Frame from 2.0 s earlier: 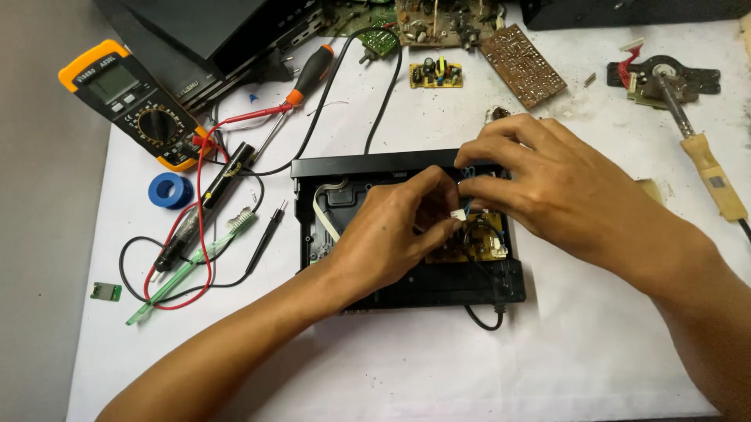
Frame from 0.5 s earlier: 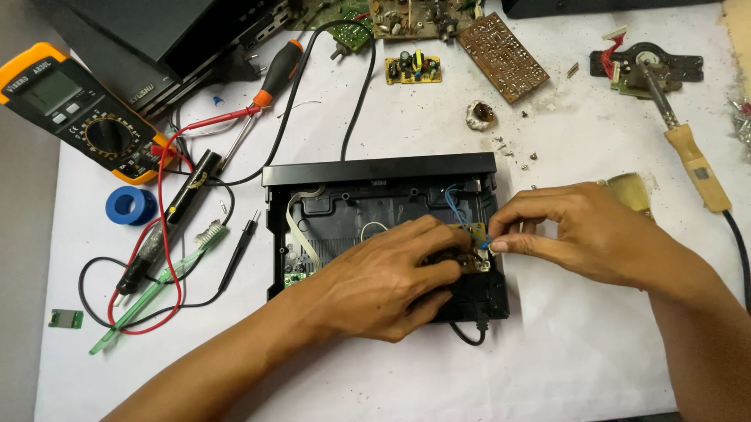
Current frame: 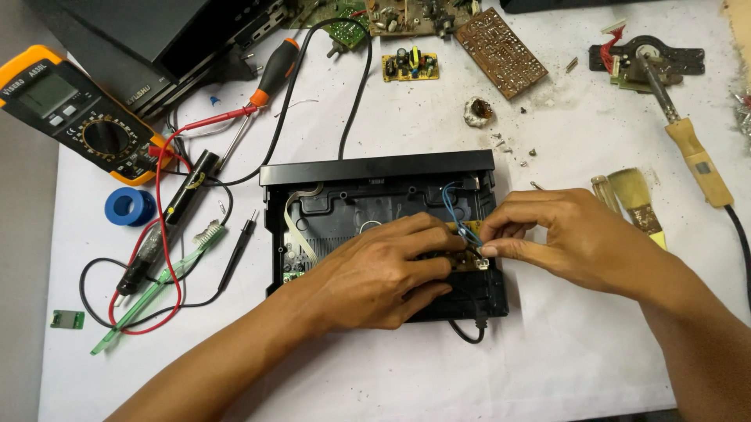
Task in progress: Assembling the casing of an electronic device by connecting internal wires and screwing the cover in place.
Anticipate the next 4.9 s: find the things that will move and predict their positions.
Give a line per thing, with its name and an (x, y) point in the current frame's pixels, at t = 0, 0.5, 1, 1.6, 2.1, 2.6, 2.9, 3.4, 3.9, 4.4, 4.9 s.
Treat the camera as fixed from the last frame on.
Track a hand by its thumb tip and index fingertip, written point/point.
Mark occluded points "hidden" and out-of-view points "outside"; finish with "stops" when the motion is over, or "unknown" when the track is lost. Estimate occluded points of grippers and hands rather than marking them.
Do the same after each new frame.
black device chassis with circuit boards: (381, 238) (381, 238) (381, 238) (381, 238) (381, 238) (384, 247) (386, 242) (385, 130) (388, 192) (383, 202) (369, 195)
black metal top cover: (158, 28) (158, 28) (158, 28) (158, 28) (158, 28) (158, 28) (158, 28) (158, 28) (158, 28) (158, 28) outside
blue wires with white connector: (461, 223) (461, 223) (463, 222) (463, 221) (320, 117) stops
left hand: (452, 286)/(445, 277) (453, 285)/(441, 276) (455, 283)/(443, 272) (456, 288)/(481, 259) (476, 312)/(494, 266) (338, 187)/(336, 160) (340, 181)/(322, 167) (277, 165)/(263, 127) (310, 194)/(302, 178) (316, 206)/(330, 203) (321, 198)/(325, 199)
right hand: (485, 254)/(483, 243) (486, 253)/(486, 251) (486, 253)/(489, 250) (489, 257)/(496, 250) (514, 317)/(526, 288) (497, 328)/(501, 286) (501, 318)/(521, 295) (511, 218)/(472, 136) (478, 184)/(461, 146) (355, 31)/(350, 49) outside

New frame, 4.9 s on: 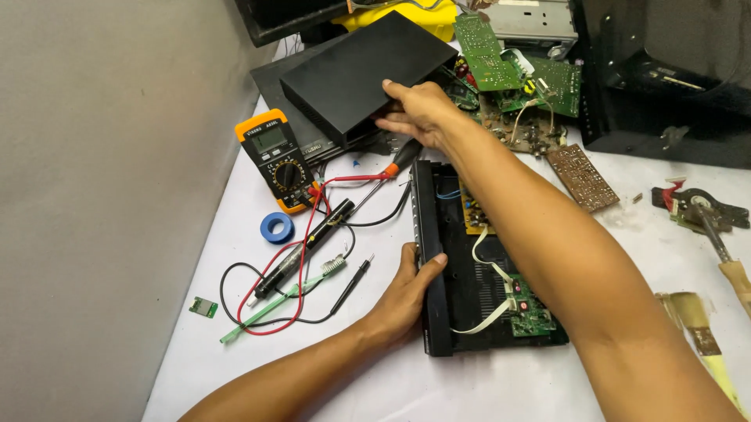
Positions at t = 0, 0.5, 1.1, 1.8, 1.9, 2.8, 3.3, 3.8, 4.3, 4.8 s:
black device chassis with circuit boards: (483, 260) (490, 283) (478, 270) (458, 264) (456, 264) (499, 264) (503, 265) (498, 262) (498, 264) (488, 267)
black metal top cover: (367, 73) (484, 93) (562, 252) (542, 253) (536, 261) (516, 260) (519, 261) (513, 260) (513, 264) (503, 267)
left hand: (440, 254)/(435, 255) (438, 264)/(437, 258) (443, 270)/(439, 259) (446, 271)/(439, 259) (448, 271)/(440, 255) (452, 272)/(442, 258) (457, 281)/(443, 257) (461, 281)/(445, 257) (459, 283)/(445, 239) (457, 277)/(448, 251)
right hand: (384, 83)/(401, 93) (543, 89)/(516, 91) (631, 256)/(608, 242) (612, 270)/(595, 254) (605, 270)/(588, 256) (578, 273)/(566, 259) (577, 270)/(576, 257) (568, 272)/(570, 256) (559, 258)/(575, 269) (548, 258)/(529, 264)

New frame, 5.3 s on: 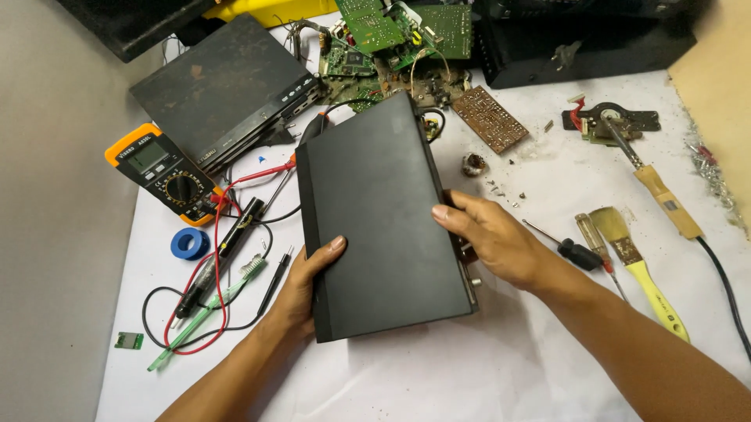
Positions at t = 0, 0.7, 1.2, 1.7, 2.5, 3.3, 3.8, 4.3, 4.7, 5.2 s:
black device chassis with circuit boards: (385, 223) (350, 203) (345, 172) (340, 180) (345, 187) (343, 172) (343, 167) stops
black metal top cover: (391, 218) (357, 198) (353, 160) (346, 170) (350, 177) (348, 162) stops
small metal screw: hidden (518, 206) (518, 206) (515, 203) (474, 204) (463, 164) (446, 157) (443, 160) stops
left hand: (351, 237)/(353, 231) (325, 221)/(324, 213) (328, 193)/(330, 188) (329, 202)/(339, 195) (333, 213)/(337, 204) (340, 190)/(332, 183) (344, 180)/(334, 178) (346, 179)/(335, 176) (347, 193)/(335, 189) (348, 186)/(326, 180)
right hand: (454, 183)/(429, 195) (440, 207)/(431, 190) (494, 114)/(475, 106) (523, 207)/(520, 198) (481, 202)/(476, 197) (471, 165)/(477, 150) (451, 156)/(453, 151) (450, 158)/(451, 155) (445, 160)/(448, 159) (447, 160)/(445, 162)

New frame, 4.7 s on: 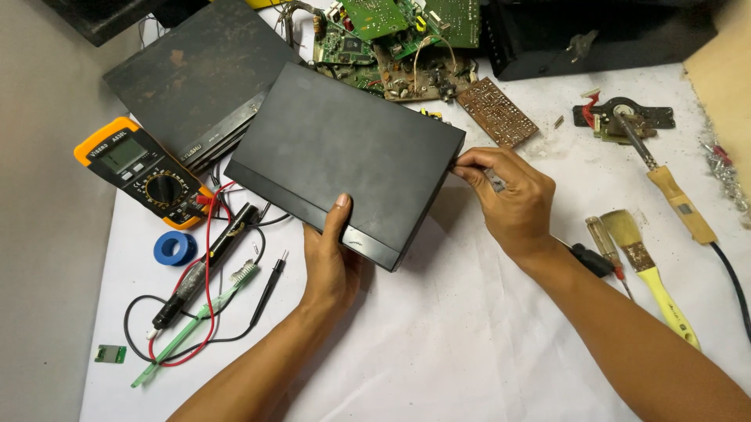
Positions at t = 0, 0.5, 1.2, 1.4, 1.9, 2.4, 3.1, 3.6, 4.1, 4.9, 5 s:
small black-handled screwdriver: (581, 253) (581, 253) (581, 253) (581, 253) (581, 253) (581, 253) (581, 253) (581, 253) (565, 241) (542, 222) (525, 204)
right hand: (454, 162)/(458, 161) (458, 163)/(455, 164) (459, 160)/(463, 161) (458, 164)/(459, 162) (459, 165)/(463, 164) (455, 162)/(462, 169) (451, 170)/(460, 166) (453, 169)/(464, 175) (469, 155)/(480, 184) (536, 230)/(522, 199) (524, 205)/(509, 178)

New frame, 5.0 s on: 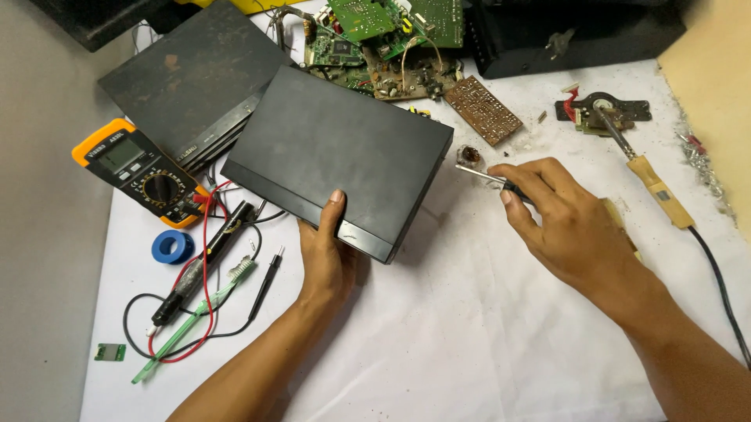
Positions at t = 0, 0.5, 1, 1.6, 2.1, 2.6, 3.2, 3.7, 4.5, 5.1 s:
small black-handled screwdriver: (505, 184) (494, 173) (494, 174) (493, 175) (494, 176) (494, 174) (496, 169) (494, 178) (494, 168) (493, 171)
left hand: (337, 192)/(324, 175) (340, 190)/(332, 174) (339, 190)/(330, 175) (338, 190)/(326, 183) (342, 189)/(318, 180) (343, 187)/(317, 179) (343, 192)/(320, 186) (341, 195)/(317, 189) (347, 182)/(320, 178) (344, 186)/(317, 181)
right hand: (510, 194)/(495, 169) (503, 184)/(486, 161) (503, 186)/(486, 163) (501, 185)/(487, 163) (511, 164)/(498, 170) (493, 168)/(491, 182) (492, 174)/(507, 152) (488, 189)/(503, 166) (500, 157)/(506, 171) (483, 183)/(499, 159)

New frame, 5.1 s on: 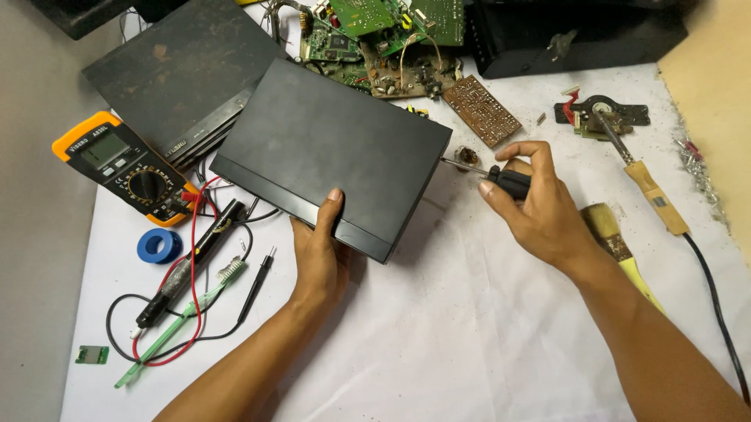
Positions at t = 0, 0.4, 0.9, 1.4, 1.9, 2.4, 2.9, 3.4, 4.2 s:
small black-handled screwdriver: (493, 175) (491, 174) (491, 178) (539, 167) (497, 172) (447, 230) (443, 233) (442, 243) (445, 246)
left hand: (340, 186)/(312, 180) (341, 183)/(314, 178) (340, 186)/(314, 179) (336, 189)/(325, 194) (340, 189)/(317, 186) stops
right hand: (483, 186)/(499, 161) (491, 169)/(496, 182) (488, 172)/(479, 193) (533, 169)/(519, 168) (490, 177)/(491, 169) (421, 226)/(420, 221) (420, 227)/(421, 225) stops

